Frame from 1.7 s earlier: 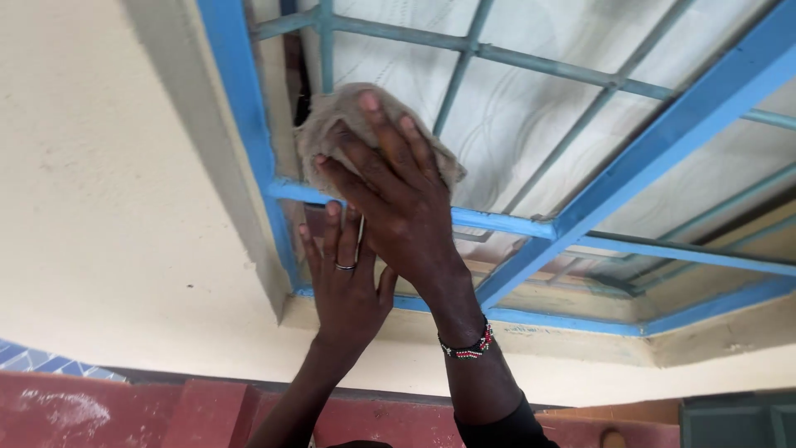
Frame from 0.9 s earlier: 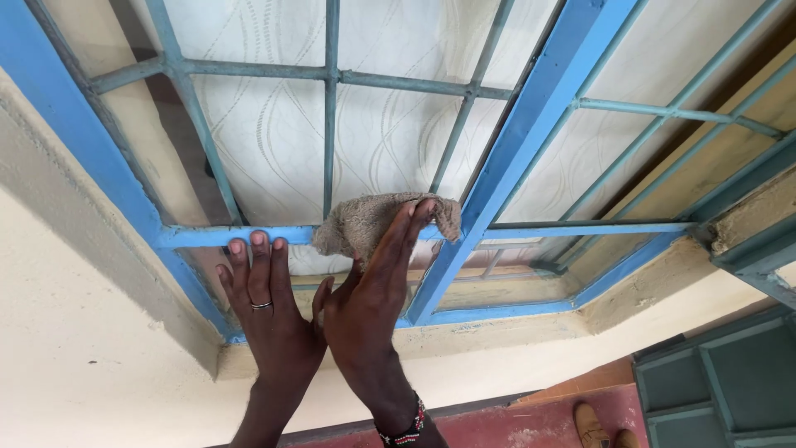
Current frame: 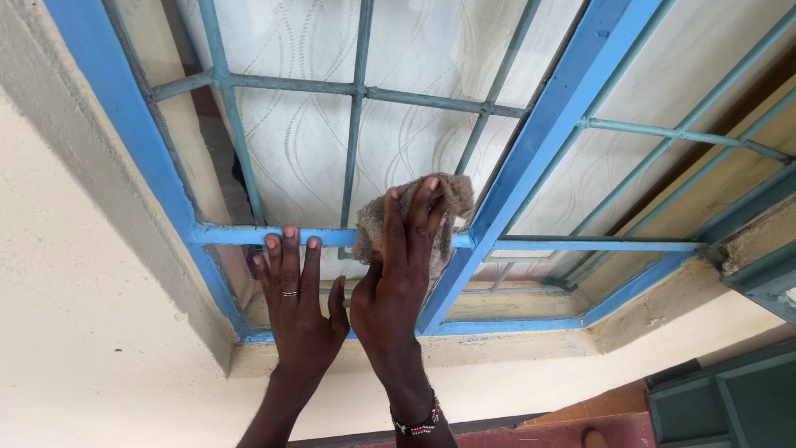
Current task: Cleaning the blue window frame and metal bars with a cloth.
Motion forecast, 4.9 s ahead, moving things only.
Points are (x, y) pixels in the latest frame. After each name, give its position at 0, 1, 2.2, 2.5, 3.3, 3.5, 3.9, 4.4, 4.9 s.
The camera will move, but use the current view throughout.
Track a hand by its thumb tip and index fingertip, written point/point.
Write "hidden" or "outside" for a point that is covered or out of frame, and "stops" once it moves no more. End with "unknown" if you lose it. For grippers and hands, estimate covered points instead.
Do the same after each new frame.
grey-brown cleaning cloth: (414, 221) (440, 233) (401, 186) (418, 187) (336, 57) (281, 136) (294, 287) (324, 289) (335, 303)
left hand: (338, 277)/(309, 241) (342, 283)/(316, 248) (340, 280)/(302, 245) (343, 280)/(304, 244) (339, 278)/(289, 237) (332, 290)/(275, 238) (306, 327)/(266, 270) (311, 319)/(266, 235) (248, 257)/(289, 274)
right hand: (389, 251)/(401, 191) (420, 266)/(408, 213) (361, 214)/(419, 167) (371, 210)/(412, 143) (309, 85)/outside (271, 173)/(232, 91) (327, 277)/(312, 174) (350, 271)/(371, 194) (388, 272)/(394, 213)

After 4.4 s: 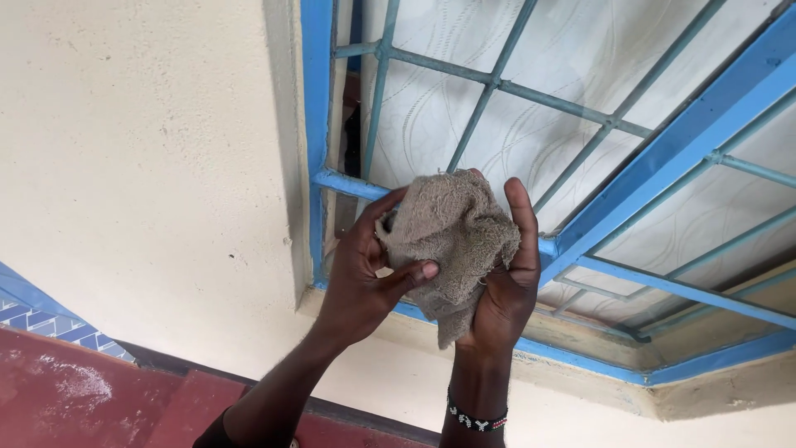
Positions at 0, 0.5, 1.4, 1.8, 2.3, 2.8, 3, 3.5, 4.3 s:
grey-brown cleaning cloth: (448, 249) (448, 266) (428, 262) (460, 258) (471, 269) (484, 273) (480, 273) (445, 355) (469, 306)
left hand: (437, 267)/(412, 191) (403, 201)/(421, 228) (424, 215)/(434, 227) (459, 249)/(465, 231) (420, 207)/(421, 182) (408, 224)/(417, 211) (415, 222)/(408, 207) (454, 268)/(478, 257) (489, 287)/(493, 278)
right hand: (474, 241)/(510, 182) (495, 257)/(517, 206) (484, 252)/(502, 224) (491, 256)/(511, 231) (540, 273)/(543, 257) (574, 289)/(577, 279) (590, 290)/(601, 287) (530, 437)/(509, 400) (522, 293)/(505, 287)

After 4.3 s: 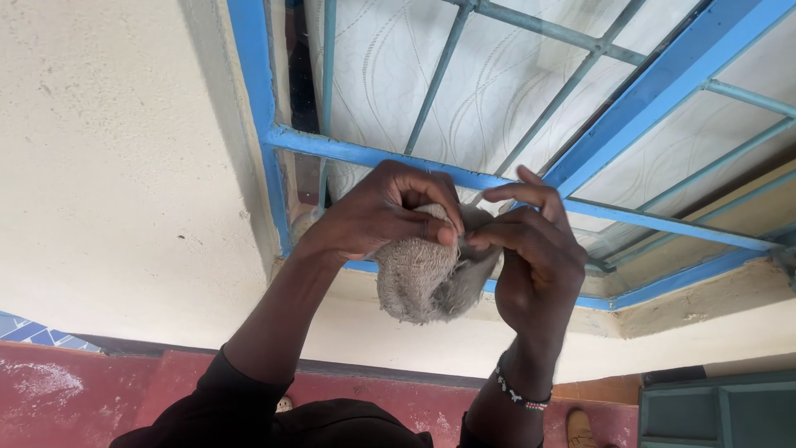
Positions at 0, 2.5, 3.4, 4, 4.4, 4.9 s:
grey-brown cleaning cloth: (433, 265) (623, 148) hidden hidden hidden hidden
left hand: (453, 242)/(457, 231) (591, 314)/(638, 251) unknown
right hand: (489, 244)/(470, 241) (592, 298)/(586, 245) unknown

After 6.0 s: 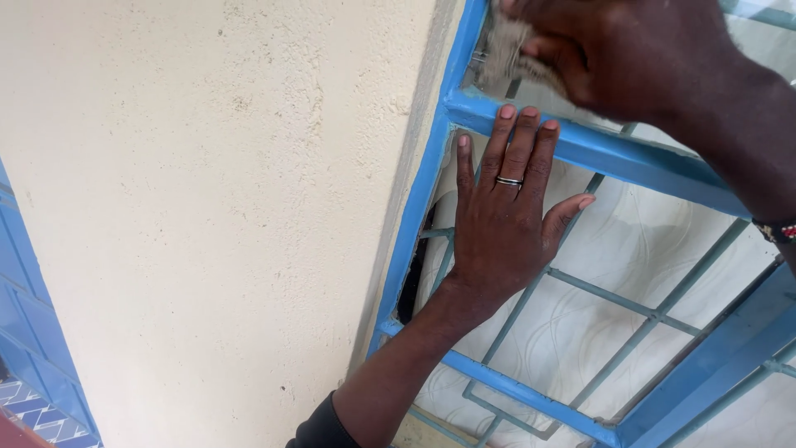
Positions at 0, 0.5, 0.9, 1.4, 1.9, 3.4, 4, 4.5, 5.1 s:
grey-brown cleaning cloth: (522, 47) (533, 37) (549, 47) (559, 53) (553, 19) (632, 34) (657, 82) (681, 48) outside
right hand: (541, 55)/(534, 22) (519, 63)/(538, 37) (533, 90)/(509, 57) (564, 96)/(525, 88) (577, 70)/(532, 66) (601, 128)/(557, 109) (657, 118)/(629, 96) (619, 123)/(602, 45) (567, 36)/outside

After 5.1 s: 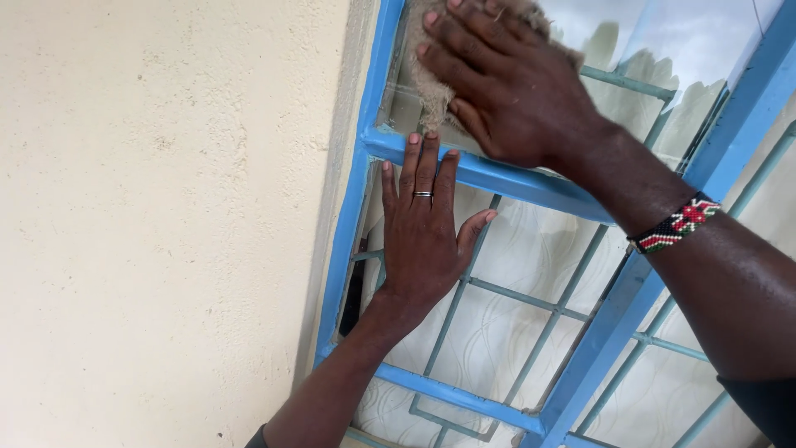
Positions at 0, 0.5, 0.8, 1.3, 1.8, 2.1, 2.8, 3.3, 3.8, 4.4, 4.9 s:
grey-brown cleaning cloth: (479, 52) (495, 50) (503, 49) (516, 47) (582, 68) (556, 80) (585, 93) (580, 82) (673, 74) (709, 126) (710, 81)
left hand: (493, 213)/(452, 150) (492, 217)/(458, 152) (492, 216)/(457, 151) (494, 221)/(460, 155) (493, 219)/(459, 156) (494, 210)/(467, 149) (501, 176)/(464, 114) (474, 154)/(470, 143) (466, 148)/(465, 148) (522, 190)/(513, 167) (527, 222)/(525, 201)
right hand: (451, 90)/(440, 33) outside/(519, 8) (511, 23)/(516, 26) (495, 32)/(500, 27) (599, 82)/(594, 85) (551, 77)/(553, 63) (584, 67)/(584, 65) (576, 65)/(561, 36) (651, 74)/(669, 48) (651, 122)/(749, 57) (688, 97)/(773, 29)

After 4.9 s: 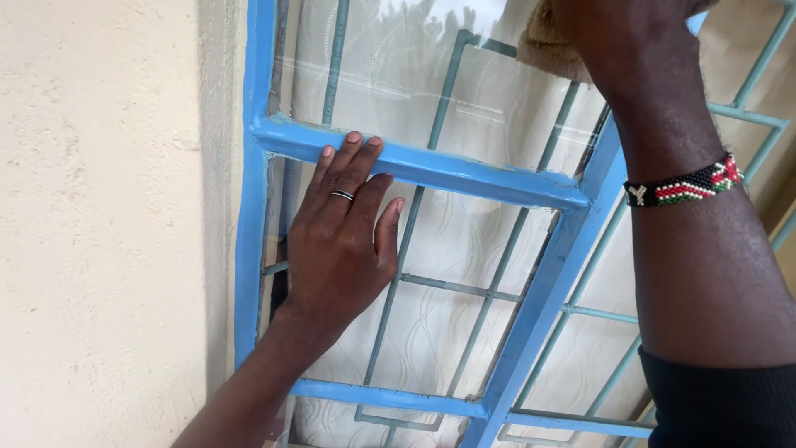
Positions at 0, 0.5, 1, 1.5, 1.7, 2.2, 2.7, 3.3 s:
grey-brown cleaning cloth: (556, 44) (427, 65) (529, 100) (542, 168) (502, 171) (411, 78) (389, 87) (493, 55)
left hand: (393, 203)/(388, 179) (409, 219)/(368, 150) (429, 230)/(387, 159) (429, 232)/(389, 162) (426, 230)/(381, 158) (416, 226)/(372, 161) (416, 232)/(375, 162) (420, 232)/(375, 164)
right hand: (540, 61)/outside (561, 77)/(599, 28) (535, 91)/(550, 60) (539, 175)/(535, 149) (514, 170)/(511, 141) (381, 79)/(374, 69) (417, 88)/(408, 69) (429, 87)/(420, 77)

